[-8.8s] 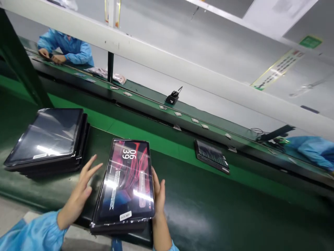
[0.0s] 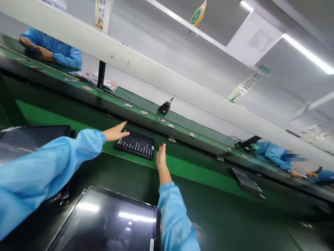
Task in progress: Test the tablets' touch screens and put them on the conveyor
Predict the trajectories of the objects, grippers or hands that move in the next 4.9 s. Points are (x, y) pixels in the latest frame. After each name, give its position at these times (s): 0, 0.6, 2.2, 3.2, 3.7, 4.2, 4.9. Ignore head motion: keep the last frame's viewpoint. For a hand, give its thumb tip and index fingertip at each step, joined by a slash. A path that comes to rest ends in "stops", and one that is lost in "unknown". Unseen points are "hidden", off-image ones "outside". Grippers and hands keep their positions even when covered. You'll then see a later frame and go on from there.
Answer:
black tablet: (107, 224) (96, 244) (93, 242) (92, 246) (106, 212) (118, 134) (114, 150)
black tablet: hidden hidden hidden hidden outside outside (96, 247)
left hand: (131, 133)/(130, 129) (95, 186)/(99, 186) (30, 245)/(31, 228) (43, 243)/(59, 212) (52, 216)/(70, 184) (112, 110)/(112, 119) (95, 198)/(100, 187)
right hand: (166, 143)/(160, 141) (146, 241)/(155, 216) outside outside/(162, 242) (169, 230)/(162, 209) (142, 131)/(140, 133) (150, 242)/(160, 223)

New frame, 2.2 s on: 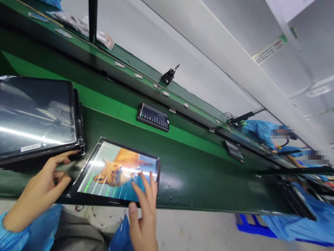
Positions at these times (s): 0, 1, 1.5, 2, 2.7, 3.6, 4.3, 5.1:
black tablet: (118, 173) (120, 174) (130, 152) (128, 95) (131, 105) stops
black tablet: hidden hidden (120, 189) (120, 189) (122, 175) (121, 172) stops
left hand: (71, 173)/(68, 164) (81, 172)/(86, 156) (87, 153)/(93, 135) (119, 68)/(119, 80) (113, 148)/(114, 142) (82, 166)/(90, 154) (83, 167)/(91, 156) (84, 168)/(90, 157)
right hand: (129, 204)/(130, 184) (163, 192)/(166, 177) (173, 170)/(166, 159) (150, 96)/(146, 99) (157, 177)/(163, 168) (141, 195)/(142, 181) (146, 187)/(150, 174) (131, 182)/(130, 173)

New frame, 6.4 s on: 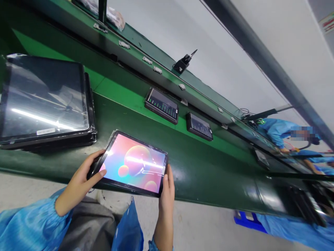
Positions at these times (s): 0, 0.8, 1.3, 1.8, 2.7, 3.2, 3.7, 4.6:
left hand: (104, 167)/(103, 151) (104, 156)/(105, 145) (105, 159)/(101, 143) (111, 149)/(108, 137) (116, 145)/(111, 131) (119, 146)/(115, 130) (113, 144)/(111, 132) (106, 160)/(106, 142)
right hand: (166, 174)/(168, 166) (166, 174)/(168, 166) (162, 178)/(166, 166) (162, 176)/(166, 164) (160, 176)/(168, 164) (159, 180)/(169, 165) (158, 178)/(169, 165) (168, 176)/(169, 166)

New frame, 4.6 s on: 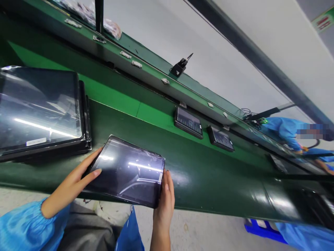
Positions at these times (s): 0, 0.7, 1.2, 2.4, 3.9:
black tablet: (126, 171) (128, 172) (125, 173) (125, 171) (160, 108)
left hand: (100, 168)/(101, 149) (97, 171)/(99, 151) (102, 173)/(100, 150) (95, 166)/(98, 152) (146, 105)/(142, 103)
right hand: (167, 183)/(168, 172) (179, 192)/(178, 183) (172, 188)/(173, 185) (171, 188)/(169, 178) (179, 118)/(179, 116)

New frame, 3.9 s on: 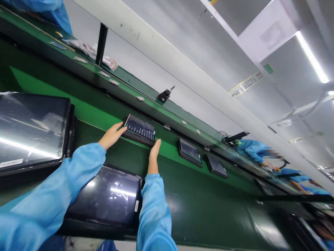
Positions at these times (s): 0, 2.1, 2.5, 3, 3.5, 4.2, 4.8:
black tablet: (140, 130) (169, 144) stops
black tablet: (107, 195) (105, 188) (105, 189) (102, 190) (105, 190) (103, 183) (100, 180)
left hand: (127, 126)/(125, 124) (63, 181)/(74, 166) (72, 190)/(80, 177) (70, 190)/(79, 177) (73, 194)/(79, 172) (70, 183)/(75, 167) (83, 168)/(83, 156)
right hand: (158, 138)/(158, 136) (129, 200)/(131, 194) (125, 215)/(122, 205) (148, 180)/(148, 175) (148, 182)/(146, 180) (138, 186)/(143, 174) (130, 190)/(138, 169)

